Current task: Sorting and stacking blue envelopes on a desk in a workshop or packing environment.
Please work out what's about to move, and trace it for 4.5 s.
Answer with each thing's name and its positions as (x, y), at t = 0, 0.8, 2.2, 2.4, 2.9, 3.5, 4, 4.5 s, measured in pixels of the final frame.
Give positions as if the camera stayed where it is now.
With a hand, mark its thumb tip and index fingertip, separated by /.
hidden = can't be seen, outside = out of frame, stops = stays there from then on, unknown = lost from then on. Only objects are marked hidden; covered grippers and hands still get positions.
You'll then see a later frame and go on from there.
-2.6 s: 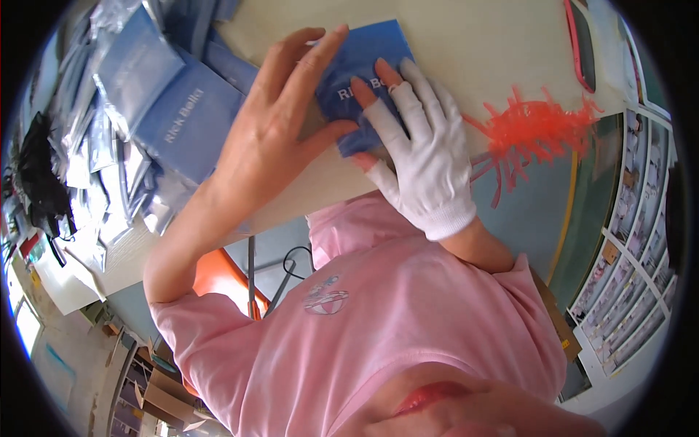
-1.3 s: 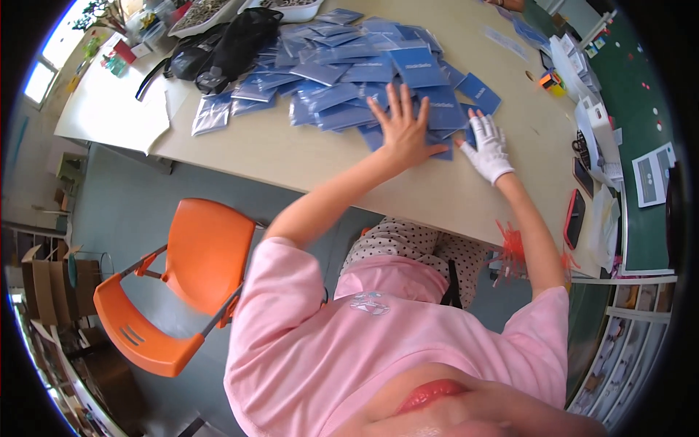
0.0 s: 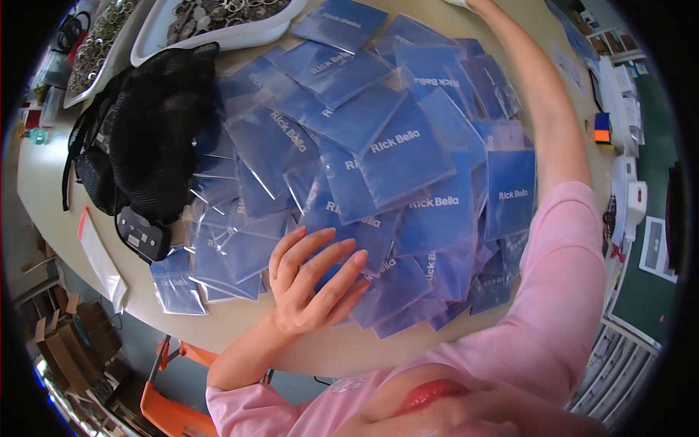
blue Rick Bella envelope in clear sleeve: hidden (578, 113) (507, 303) (500, 281) (488, 272) (479, 314) (488, 328) (489, 327)
red adhesive backing strip: hidden hidden (467, 350) (500, 344) (550, 330) hidden hidden hidden
left hand: (362, 279)/(359, 253) (341, 269)/(351, 259) (493, 328)/(518, 314) (484, 319)/(510, 314) (479, 321)/(505, 312) (468, 345)/(488, 342) (473, 354)/(504, 346) (481, 340)/(515, 347)
right hand: outside (590, 139)/(590, 92) (468, 348)/(475, 346) (462, 379)/(473, 376) (548, 328)/(551, 325) (484, 359)/(491, 365) (502, 339)/(505, 336) (500, 337)/(506, 332)

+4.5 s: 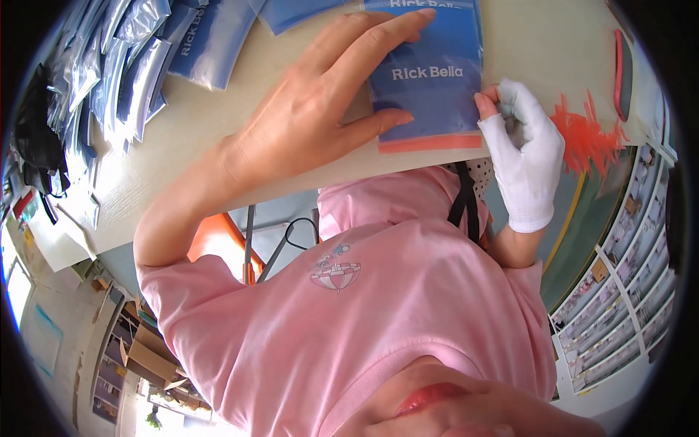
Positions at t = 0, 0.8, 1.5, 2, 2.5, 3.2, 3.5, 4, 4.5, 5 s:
blue Rick Bella envelope in clear sleeve: (426, 74) (417, 71) (406, 45) (412, 37) outside outside outside outside outside hidden
blue Rick Bella envelope in clear sleeve: (424, 5) (424, 5) (424, 5) (424, 5) (424, 5) (457, 44) (434, 25) (442, 24) (423, 67) (426, 61)
red adhesive backing strip: (429, 143) (429, 143) (429, 143) (429, 143) (429, 143) (418, 157) (533, 138) (618, 133) hidden hidden
left hand: (410, 98)/(444, 43) (385, 113)/(436, 21) (404, 119)/(451, 71) (425, 126)/(462, 51) (365, 86)/(417, 65) (434, 102)/(478, 65) (398, 95)/(455, 65) (404, 98)/(458, 69) (385, 126)/(427, 87) (369, 86)/(411, 6)
right hand: (476, 100)/(488, 90) (422, 120)/(426, 71) (433, 93)/(480, 34) (466, 54)/(494, 15) unknown

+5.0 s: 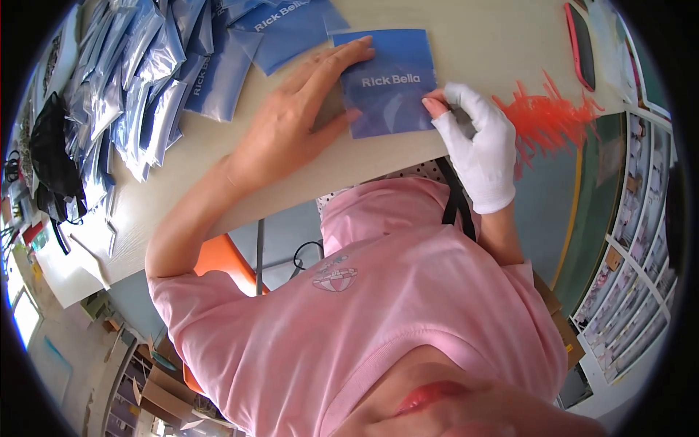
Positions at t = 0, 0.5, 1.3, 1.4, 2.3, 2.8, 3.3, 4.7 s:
left hand: (347, 113)/(367, 40) (369, 109)/(364, 29) (369, 114)/(380, 39) unknown

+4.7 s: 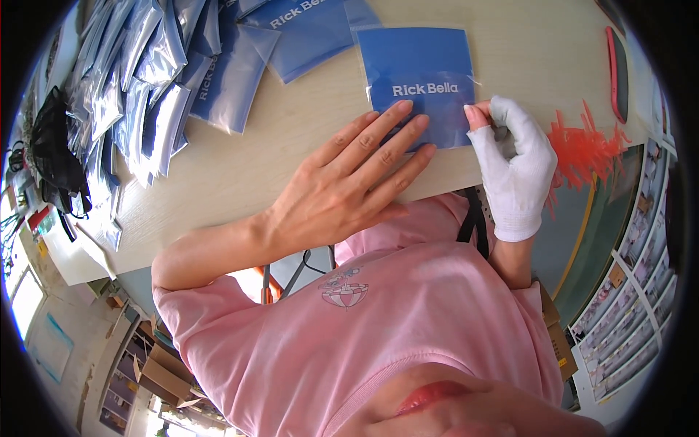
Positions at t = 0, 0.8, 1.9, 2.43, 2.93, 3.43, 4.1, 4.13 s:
blue Rick Bella envelope in clear sleeve: (421, 90) (421, 85) outside hidden hidden hidden hidden hidden
small stack of clear-sleeved packets: hidden hidden (103, 226) (103, 226) (103, 226) (103, 226) (135, 164) (134, 161)
heap of blue envelopes: (137, 82) (137, 82) (137, 82) (157, 39) outside outside outside outside
left hand: (386, 215)/(431, 147) (392, 204)/(429, 145) (103, 125)/(79, 127) (134, 78)/(111, 78) (210, 1)/(166, 6) outside (173, 151)/(130, 159) (172, 151)/(130, 158)
right hand: (466, 112)/(483, 106) (510, 157)/(586, 126) unknown

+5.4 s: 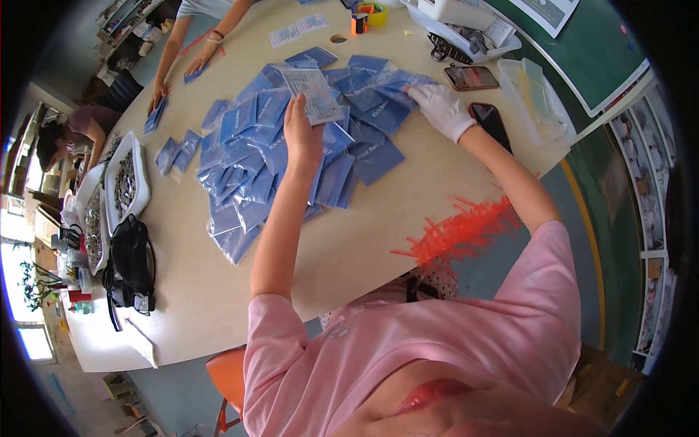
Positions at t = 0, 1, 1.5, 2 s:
small stack of clear-sleeved packets: (312, 95) (430, 93) (423, 76) (437, 69)
left hand: (301, 97)/(302, 86) (423, 104)/(408, 77) (386, 92)/(373, 71) (389, 131)/(379, 112)
right hand: (416, 101)/(405, 84) (443, 103)/(440, 90) (425, 70)/(423, 66) (431, 60)/(424, 46)

